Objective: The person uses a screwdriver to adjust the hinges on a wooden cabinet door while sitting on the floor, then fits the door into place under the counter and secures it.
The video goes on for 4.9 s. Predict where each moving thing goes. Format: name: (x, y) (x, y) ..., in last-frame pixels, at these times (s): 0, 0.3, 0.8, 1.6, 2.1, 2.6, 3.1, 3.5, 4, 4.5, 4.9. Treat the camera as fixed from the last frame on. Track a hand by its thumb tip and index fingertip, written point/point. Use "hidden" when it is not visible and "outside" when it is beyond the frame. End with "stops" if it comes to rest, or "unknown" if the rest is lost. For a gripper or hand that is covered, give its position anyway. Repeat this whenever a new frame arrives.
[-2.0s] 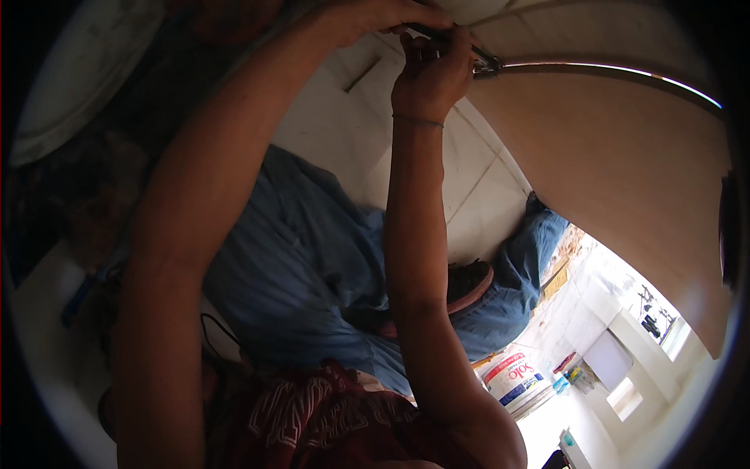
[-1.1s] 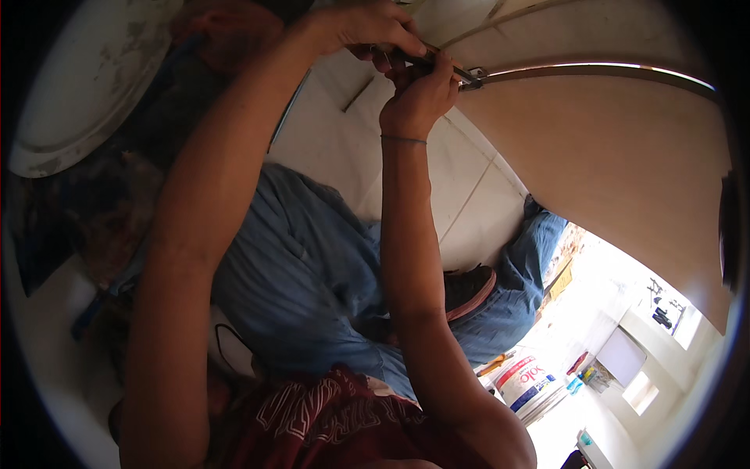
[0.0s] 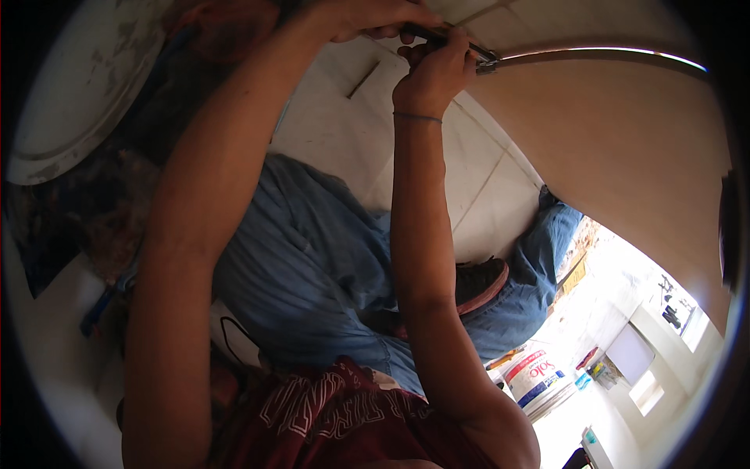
black and orange utility knife: (443, 40) (447, 38) (447, 36) (447, 35) (446, 35) (445, 36) (422, 47) (430, 52) (421, 65) (434, 67) (435, 58)
wooden cabinet door: (621, 152) (621, 152) (621, 152) (621, 152) (621, 152) (621, 152) (624, 150) (642, 117) (634, 80) (606, 69) (606, 69)
left hand: (440, 20)/(431, 29) (442, 19)/(435, 28) (439, 16)/(433, 26) (441, 16)/(433, 25) (440, 15)/(431, 26) (441, 16)/(432, 27) (418, 29)/(406, 36) (423, 52)/(417, 58) (436, 70)/(427, 79) (452, 69)/(444, 76) (458, 52)/(451, 64)
right hand: (463, 30)/(443, 27) (465, 31)/(446, 27) (464, 30)/(443, 25) (463, 29)/(443, 26) (461, 30)/(442, 25) (464, 31)/(444, 27) (559, 138)/(547, 130) (572, 114)/(566, 106) (556, 86)/(559, 71) (487, 88)/(467, 74) (482, 49)/(455, 48)

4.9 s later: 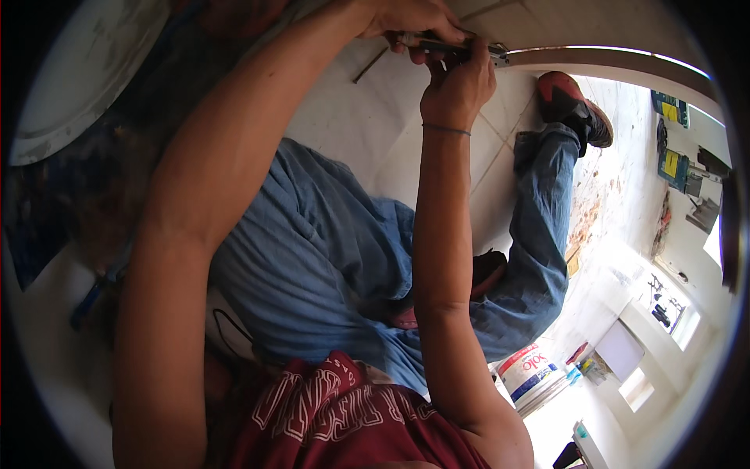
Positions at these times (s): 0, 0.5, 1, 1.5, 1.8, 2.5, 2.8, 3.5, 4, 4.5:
black and orange utility knife: (443, 46) (445, 43) (447, 40) (448, 44) (420, 25) (453, 45) (451, 44) (438, 88) (478, 225) (462, 214)
wooden cabinet door: (615, 68) (615, 68) (615, 68) (615, 68) (615, 68) (615, 68) (615, 68) (615, 68) (626, 84) (621, 81)
left hand: (466, 41)/(458, 53) (467, 35)/(458, 52) (464, 31)/(459, 47) (466, 32)/(465, 47) (441, 17)/(443, 31) (466, 36)/(468, 44) (466, 33)/(463, 44) (475, 64)/(458, 65) (509, 44)/(502, 48) (466, 82)/(463, 81)
right hand: (490, 40)/(463, 37) (484, 38)/(462, 36) (481, 31)/(455, 26) (484, 36)/(455, 28) (460, 10)/(430, 9) (483, 35)/(461, 30) (481, 33)/(457, 27) (483, 78)/(464, 76) (508, 207)/(496, 200) (488, 191)/(477, 185)

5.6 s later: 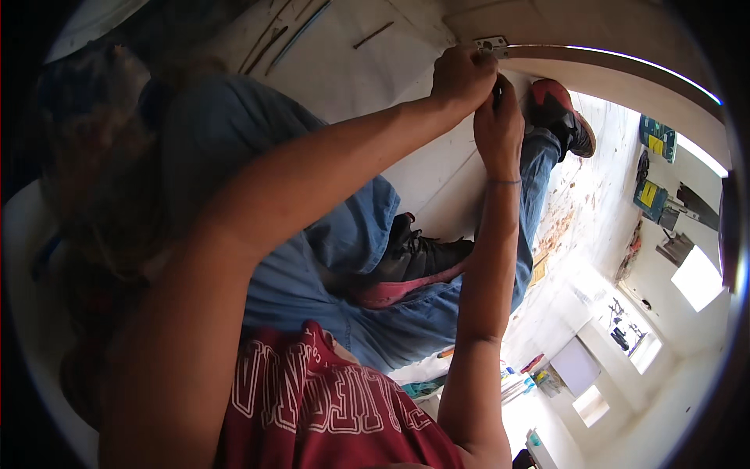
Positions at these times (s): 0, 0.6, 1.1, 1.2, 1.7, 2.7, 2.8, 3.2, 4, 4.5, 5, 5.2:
black and orange utility knife: (497, 89) (511, 86) hidden hidden hidden (502, 78) (532, 91) (479, 185) (486, 178) (500, 117) (506, 85) (507, 84)
left hand: (492, 61)/(490, 72) (504, 57)/(502, 66) (505, 57)/(500, 67) (503, 54)/(497, 63) (506, 61)/(504, 66) (472, 21)/(473, 21) (478, 32)/(486, 24) (500, 46)/(494, 36) (491, 41)/(498, 33) (478, 39)/(483, 39) (500, 53)/(504, 63) (501, 52)/(505, 62)
right hand: (477, 86)/(498, 78) (495, 76)/(507, 62) (499, 75)/(503, 70) (496, 71)/(495, 71) (493, 66)/(493, 78) (512, 85)/(498, 73) (526, 100)/(512, 80) (481, 187)/(481, 166) (482, 182)/(485, 161) (492, 118)/(496, 102) (491, 72)/(504, 60) (492, 71)/(504, 60)

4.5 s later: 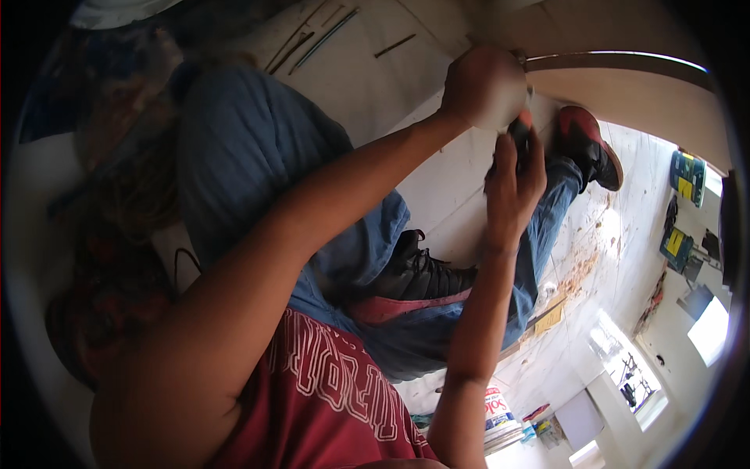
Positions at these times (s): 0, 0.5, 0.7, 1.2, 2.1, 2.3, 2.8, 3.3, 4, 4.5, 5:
black and orange utility knife: (516, 138) (525, 107) (526, 106) (522, 98) (508, 120) (483, 188) (470, 195) (466, 190) (488, 200) (476, 193) (489, 199)
left hand: (499, 60)/(504, 61) (518, 75)/(525, 87) (519, 73)/(526, 85) (520, 71)/(526, 89) (506, 58)/(509, 53) (515, 67)/(527, 46) (520, 70)/(527, 57) (529, 63)/(526, 59) (511, 62)/(507, 62) (530, 62)/(529, 61) (502, 61)/(503, 70)
right hand: (506, 138)/(514, 123) (508, 93)/(525, 84) (509, 92)/(525, 83) (510, 88)/(523, 87) (490, 127)/(517, 122) (468, 195)/(493, 180) (457, 200)/(478, 186) (455, 194)/(474, 182) (479, 198)/(497, 187) (467, 194)/(486, 181) (478, 198)/(497, 185)

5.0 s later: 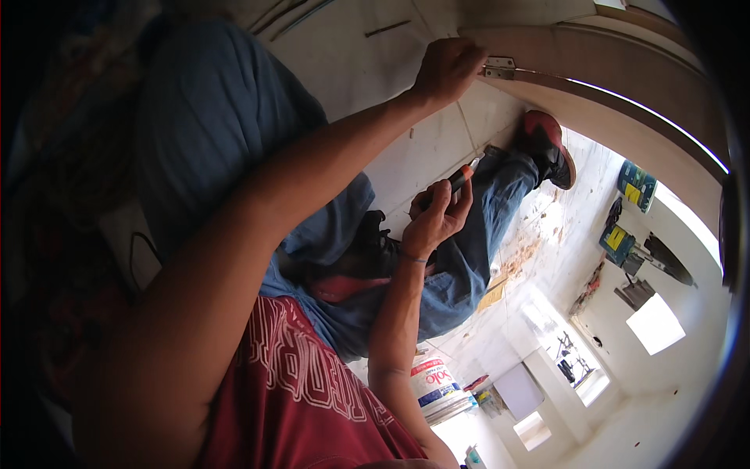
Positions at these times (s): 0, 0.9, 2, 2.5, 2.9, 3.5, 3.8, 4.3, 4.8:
black and orange utility knife: (455, 183) (468, 214) (458, 325) (454, 324) (460, 319) (432, 324) (428, 298) (437, 320) (426, 327)
bunch of drill bits and blue saw blade: (295, 18) (295, 18) outside outside outside (497, 254) (490, 259) (480, 266) (480, 266)
left hand: (491, 57)/(489, 65) (445, 14)/outside (306, 5)/outside (295, 4)/outside (337, 6)/outside (493, 263)/(494, 259) (488, 257)/(486, 254) outside outside
right hand: (445, 181)/(463, 170) (486, 228)/(479, 203) (458, 325)/(466, 314) (452, 320)/(459, 309) (451, 317)/(452, 307) (426, 322)/(423, 318) (416, 306)/(416, 301) (445, 311)/(446, 304) (435, 321)/(436, 314)

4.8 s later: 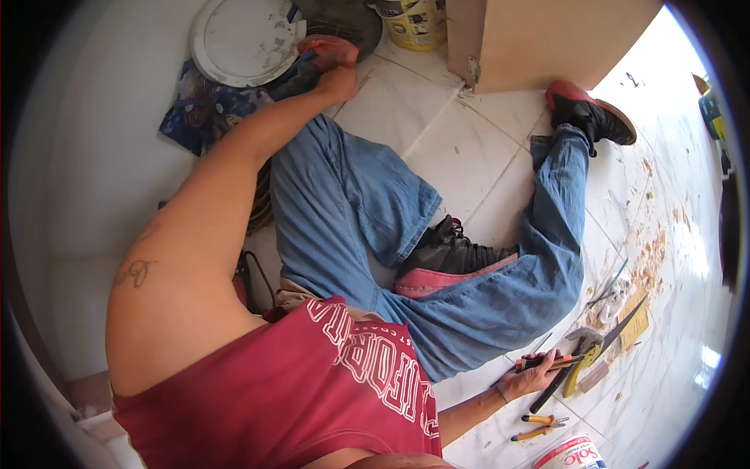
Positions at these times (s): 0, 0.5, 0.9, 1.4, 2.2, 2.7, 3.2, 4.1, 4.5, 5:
black and orange utility knife: (548, 361) (546, 377) (543, 361) (581, 406) (589, 399) (589, 399) (589, 399) hidden hidden hidden
black-handled screwdriver: (524, 361) (524, 361) (524, 361) (566, 396) (554, 405) (554, 405) hidden hidden hidden hidden
left hand: (350, 82)/(349, 81) (363, 83)/(355, 80) (427, 64)/(424, 61) (659, 233)/(654, 232) (652, 165)/(646, 159) (648, 161)/(642, 146) (578, 29)/(575, 33) (472, 97)/(478, 85) (504, 124)/(500, 105) (351, 132)/(346, 108)
right hand: (558, 352)/(562, 348) (554, 356)/(556, 355) (527, 354)/(534, 364) (578, 392)/(577, 399) (592, 407)/(591, 408) (502, 444)/(503, 451) (522, 428)/(526, 436) (633, 405)/(628, 398) (589, 391)/(582, 384) (572, 373)/(565, 365)

